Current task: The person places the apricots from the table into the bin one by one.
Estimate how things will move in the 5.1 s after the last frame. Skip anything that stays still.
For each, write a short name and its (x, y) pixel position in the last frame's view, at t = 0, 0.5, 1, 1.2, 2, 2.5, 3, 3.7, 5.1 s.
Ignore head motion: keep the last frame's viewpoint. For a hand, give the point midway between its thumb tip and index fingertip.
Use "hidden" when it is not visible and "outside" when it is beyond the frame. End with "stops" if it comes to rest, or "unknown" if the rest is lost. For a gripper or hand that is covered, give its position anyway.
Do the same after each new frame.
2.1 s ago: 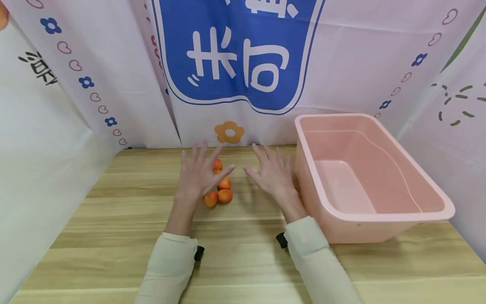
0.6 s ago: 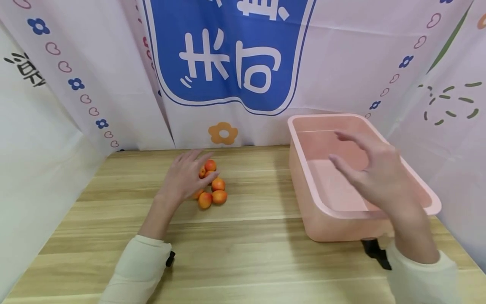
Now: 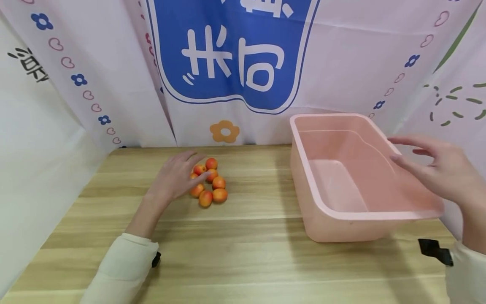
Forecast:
orange-red apricot: (212, 164) (212, 164) (212, 164) (212, 164) (212, 164) (213, 163) (212, 164) (219, 156) (292, 138)
left hand: (201, 166) (194, 165) (198, 161) (201, 160) (209, 158) (211, 159) (210, 161) (217, 155) (289, 138)

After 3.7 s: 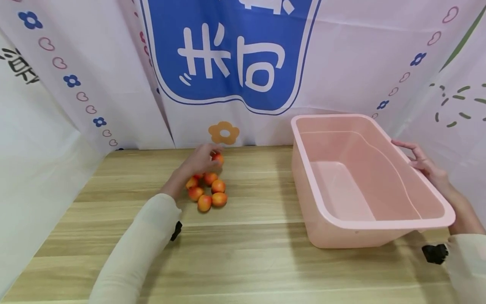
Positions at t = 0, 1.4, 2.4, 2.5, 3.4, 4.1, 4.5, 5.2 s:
orange-red apricot: (217, 159) (294, 141) (352, 156) (355, 157) (360, 168) (355, 173) (352, 175) (353, 209)
left hand: (216, 157) (290, 141) (351, 158) (354, 158) (358, 171) (352, 174) stops

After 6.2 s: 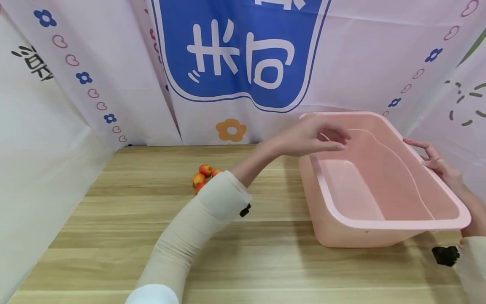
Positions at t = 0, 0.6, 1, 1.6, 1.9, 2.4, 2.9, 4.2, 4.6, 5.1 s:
orange-red apricot: (206, 171) (206, 171) (206, 171) (206, 171) (206, 171) (205, 169) (212, 162) (282, 140) (308, 134) (345, 135)
left hand: (339, 146) (285, 145) (241, 155) (205, 163) (202, 166) (204, 168) (210, 161) (278, 136) (303, 130) (342, 132)

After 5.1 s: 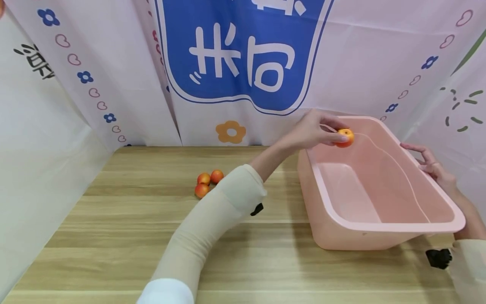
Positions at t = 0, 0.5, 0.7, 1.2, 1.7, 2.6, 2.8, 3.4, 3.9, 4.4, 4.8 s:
orange-red apricot: (344, 138) (361, 147) (363, 150) (367, 155) (367, 158) (357, 167) (354, 170) (351, 170) (332, 177) (332, 177) hidden
left hand: (341, 135) (359, 144) (361, 147) (366, 153) (366, 155) (357, 166) (355, 169) (351, 170) (350, 164) (348, 158) (336, 158)

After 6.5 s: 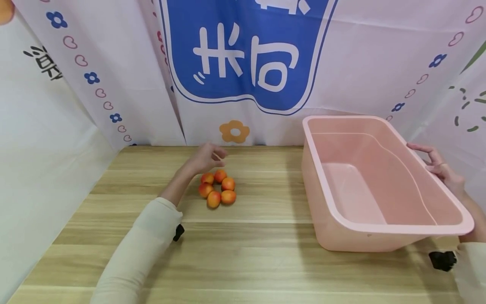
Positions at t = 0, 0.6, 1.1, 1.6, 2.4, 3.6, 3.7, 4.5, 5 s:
orange-red apricot: (207, 179) (207, 179) (207, 178) (206, 174) (211, 161) (244, 144) (248, 143) (277, 135) (292, 132)
left hand: (219, 160) (207, 170) (204, 173) (203, 171) (208, 162) (242, 146) (245, 144) (273, 137) (289, 132)

